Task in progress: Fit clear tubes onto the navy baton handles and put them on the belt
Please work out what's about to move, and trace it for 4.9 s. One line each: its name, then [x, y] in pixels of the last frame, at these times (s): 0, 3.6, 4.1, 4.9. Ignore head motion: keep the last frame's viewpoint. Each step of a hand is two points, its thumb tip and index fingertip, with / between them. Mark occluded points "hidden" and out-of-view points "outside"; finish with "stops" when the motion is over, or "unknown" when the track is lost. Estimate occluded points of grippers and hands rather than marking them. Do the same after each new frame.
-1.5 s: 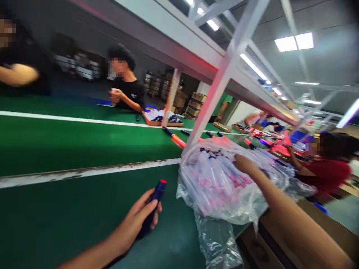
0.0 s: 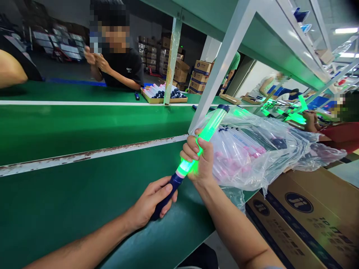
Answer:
navy baton handle: hidden outside outside [151, 189]
left hand: [174, 184]/[177, 195] outside outside [155, 172]/[156, 163]

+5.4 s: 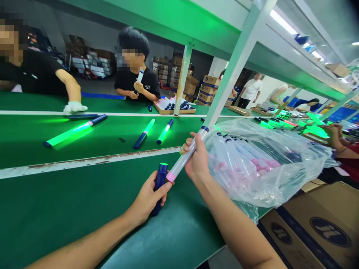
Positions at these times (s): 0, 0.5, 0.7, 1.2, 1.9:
navy baton handle: [159, 190] [158, 190] [163, 194] [169, 194] [167, 197]
clear tube with navy cap: [188, 154] [182, 151] [199, 143] [198, 141] [195, 144]
left hand: [172, 181]/[169, 180] [167, 177]/[167, 186] [169, 179]/[171, 183] [177, 184]/[176, 187] [175, 185]/[177, 189]
right hand: [198, 134]/[193, 135] [182, 142]/[181, 139] [195, 137]/[196, 135] [191, 137]/[194, 133] [190, 138]/[191, 137]

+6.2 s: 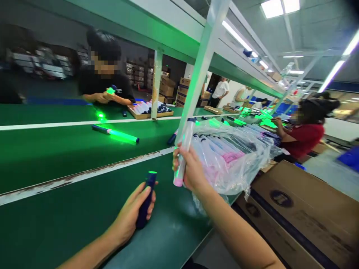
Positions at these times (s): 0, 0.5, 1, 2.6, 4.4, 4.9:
navy baton handle: [146, 200] [147, 196] [150, 202] [149, 210] [93, 158] [93, 158]
clear tube with navy cap: [184, 152] [196, 186] [182, 149] [186, 155] [118, 141] [118, 141]
left hand: [153, 186]/[155, 187] [152, 184]/[155, 182] [156, 193]/[159, 187] [160, 203]/[165, 193] [47, 145]/[44, 147] unknown
right hand: [179, 149]/[177, 148] [200, 193]/[196, 187] [181, 141]/[179, 142] [164, 156]/[164, 159] unknown

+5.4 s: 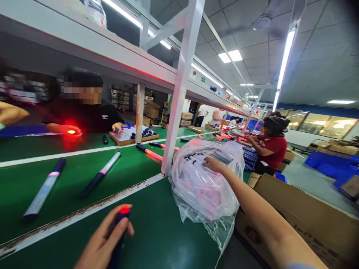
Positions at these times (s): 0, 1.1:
right hand: [199, 158]/[201, 158] [146, 189]/[149, 180]

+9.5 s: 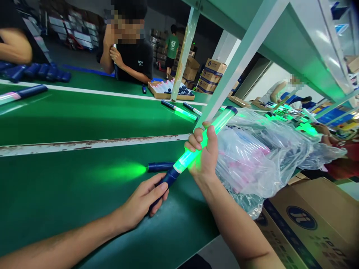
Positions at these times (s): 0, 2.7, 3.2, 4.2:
navy baton handle: hidden [153, 165] [158, 190] [163, 184]
clear tube with navy cap: hidden [248, 127] [196, 134] [204, 137]
left hand: [168, 183]/[167, 193] [157, 158]/[158, 160] [166, 177]/[168, 179] [169, 180]/[171, 172]
right hand: [211, 123]/[205, 126] [256, 126]/[258, 125] [206, 117]/[199, 116] [209, 126]/[205, 124]

